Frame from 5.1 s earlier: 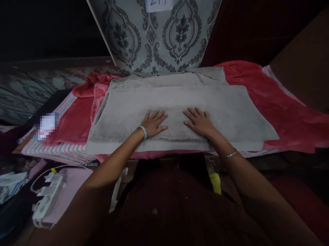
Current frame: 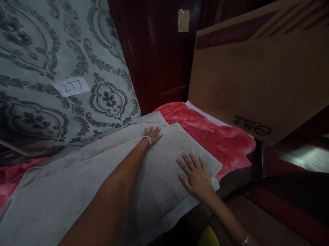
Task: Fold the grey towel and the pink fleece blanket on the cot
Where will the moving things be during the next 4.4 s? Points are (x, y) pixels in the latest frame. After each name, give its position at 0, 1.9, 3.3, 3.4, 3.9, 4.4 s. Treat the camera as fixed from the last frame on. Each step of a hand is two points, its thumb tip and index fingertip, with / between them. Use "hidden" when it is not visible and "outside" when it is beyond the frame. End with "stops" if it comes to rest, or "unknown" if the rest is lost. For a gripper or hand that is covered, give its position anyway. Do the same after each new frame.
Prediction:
grey towel: (121, 181) (111, 204) (124, 185) (127, 186) (120, 192) (120, 192)
left hand: (161, 133)/(160, 130) outside outside outside outside outside

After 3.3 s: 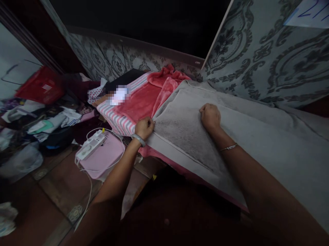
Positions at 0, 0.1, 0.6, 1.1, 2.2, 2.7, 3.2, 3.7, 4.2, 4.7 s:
grey towel: (257, 147) (258, 150) (246, 145) stops
left hand: (153, 123)/(152, 126) (152, 123)/(152, 126) (168, 127)/(170, 122) (176, 137)/(176, 123) (178, 135)/(178, 123) (202, 166)/(217, 154) (215, 170)/(223, 154) (219, 181)/(239, 171) (226, 175)/(245, 168) (272, 160)/(286, 158)
right hand: (202, 111)/(199, 112) (200, 114)/(198, 114) (189, 118)/(184, 113) (190, 104)/(189, 97) (187, 118)/(183, 108) (214, 112)/(211, 104) (225, 119)/(222, 108) (234, 126)/(230, 116) (248, 133)/(244, 122) (257, 181)/(249, 161)

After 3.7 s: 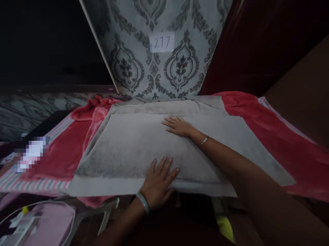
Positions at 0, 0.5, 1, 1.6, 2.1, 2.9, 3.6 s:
left hand: (170, 189)/(178, 170) (168, 182)/(177, 166) (197, 144)/(204, 137) (207, 132)/(212, 128) (206, 118)/(209, 115) (231, 121)/(233, 116) (225, 133)/(228, 127)
right hand: (166, 130)/(162, 123) (172, 132)/(168, 125) (190, 171)/(181, 156) (205, 161)/(197, 150) (210, 161)/(203, 147) (230, 154)/(229, 141) (234, 153)/(232, 142)

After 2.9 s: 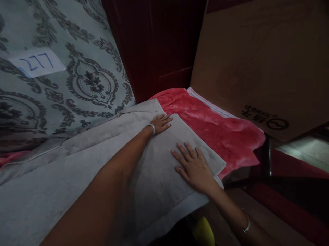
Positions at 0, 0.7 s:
left hand: (170, 125)/(172, 118) (164, 145)/(168, 134)

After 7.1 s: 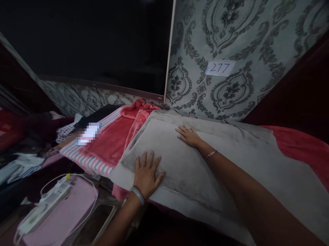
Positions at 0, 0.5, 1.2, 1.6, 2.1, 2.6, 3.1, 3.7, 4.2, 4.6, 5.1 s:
left hand: (163, 172)/(161, 157) (146, 163)/(148, 155) (143, 161)/(144, 155) (143, 160)/(144, 154) (205, 198)/(211, 185) (200, 197)/(212, 185) (213, 186)/(220, 181) (243, 151)/(241, 142) (278, 178)/(282, 171) (269, 157)/(268, 149) (292, 168)/(291, 161)
right hand: (178, 136)/(175, 129) (150, 160)/(143, 151) (156, 129)/(155, 124) (186, 161)/(181, 149) (205, 168)/(197, 157) (206, 139)/(203, 132) (244, 194)/(233, 180) (242, 203)/(234, 184) (276, 204)/(272, 188) (267, 204)/(267, 187) (306, 211)/(289, 196)

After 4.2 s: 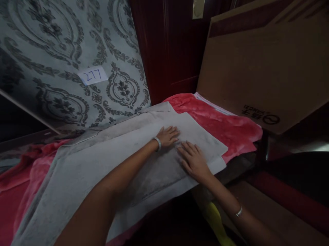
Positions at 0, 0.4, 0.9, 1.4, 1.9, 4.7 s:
grey towel: (131, 164) (131, 164) (131, 164) (131, 164) (131, 164) (126, 169)
left hand: (177, 139)/(179, 132) (171, 127)/(171, 122) (181, 126)/(181, 121) (184, 121)/(184, 116) (182, 126)/(181, 119) (147, 163)/(150, 160)
right hand: (179, 159)/(175, 150) (179, 162)/(174, 151) (188, 152)/(183, 148) (192, 150)/(191, 139) (192, 149)/(191, 139) (206, 135)/(207, 137)

